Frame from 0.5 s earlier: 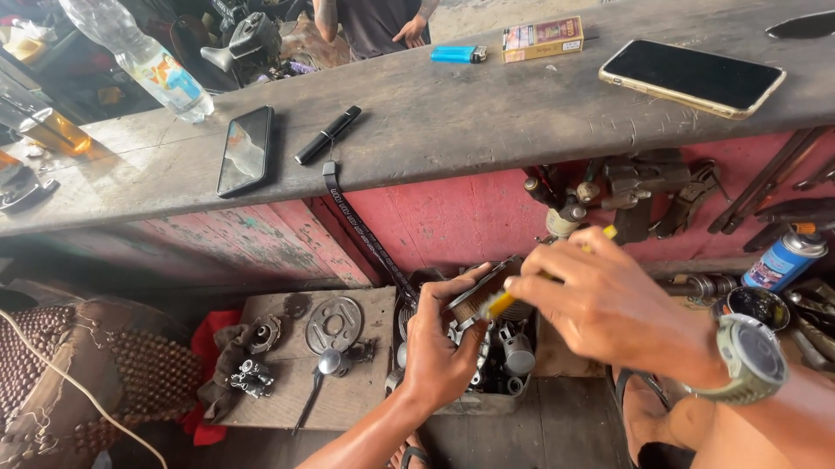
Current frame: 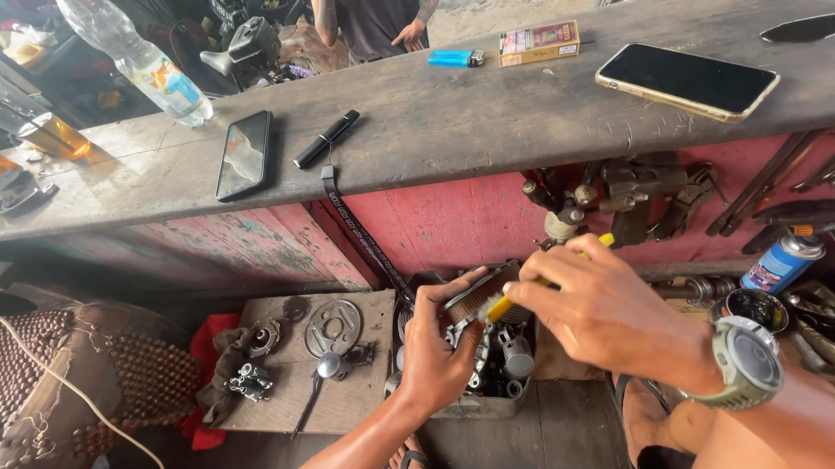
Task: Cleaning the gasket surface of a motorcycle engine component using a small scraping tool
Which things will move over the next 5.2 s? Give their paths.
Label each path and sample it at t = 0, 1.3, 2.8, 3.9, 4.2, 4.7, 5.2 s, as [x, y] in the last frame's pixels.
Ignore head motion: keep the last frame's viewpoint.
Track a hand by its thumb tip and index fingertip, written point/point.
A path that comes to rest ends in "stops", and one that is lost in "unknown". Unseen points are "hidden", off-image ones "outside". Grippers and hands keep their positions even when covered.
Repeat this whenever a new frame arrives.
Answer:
yellow-handled brush: [547, 276] [553, 287] [547, 291] [547, 306] [550, 281] [562, 256] [565, 254]
left hand: [482, 317]/[467, 289] [479, 320]/[480, 273] [474, 316]/[468, 268] [470, 328]/[471, 271] stops
right hand: [536, 297]/[508, 288] [525, 302]/[499, 290] [520, 301]/[512, 292] [516, 319]/[505, 316] [525, 297]/[510, 296] [536, 278]/[524, 285] [540, 279]/[522, 289]

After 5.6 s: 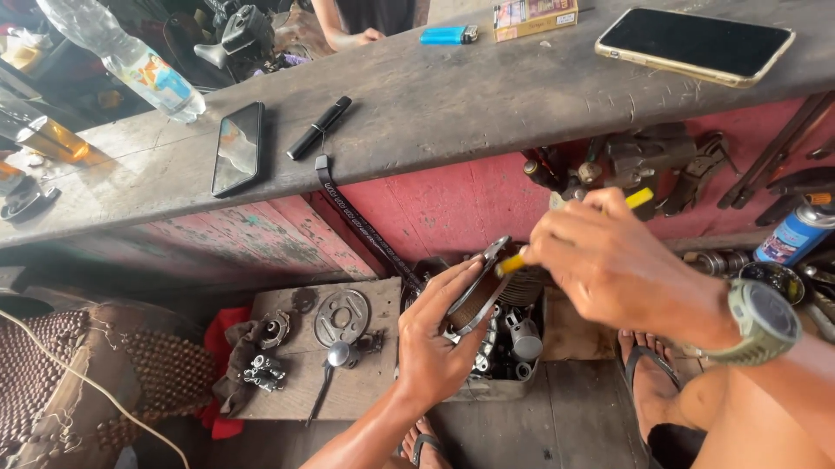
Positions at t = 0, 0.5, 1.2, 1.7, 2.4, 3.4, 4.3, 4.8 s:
yellow-handled brush: [573, 233] [611, 202] [582, 222] [575, 235] [577, 233] [533, 246] [528, 243] [537, 234]
metal engine part with brown insert: [476, 289] [470, 282] [471, 283] [471, 285] [468, 285] [454, 294] [450, 287] [453, 284]
left hand: [487, 308]/[480, 265] [473, 301]/[466, 262] [475, 305]/[467, 268] [475, 306]/[468, 270] [472, 300]/[463, 262] [449, 318]/[443, 269] [448, 308]/[449, 254] [445, 315]/[455, 256]
right hand: [541, 252]/[532, 264] [580, 225]/[566, 222] [551, 251]/[538, 255] [548, 258]/[535, 263] [541, 259]/[531, 260] [510, 257]/[493, 252] [497, 269]/[495, 265] [501, 265]/[501, 265]

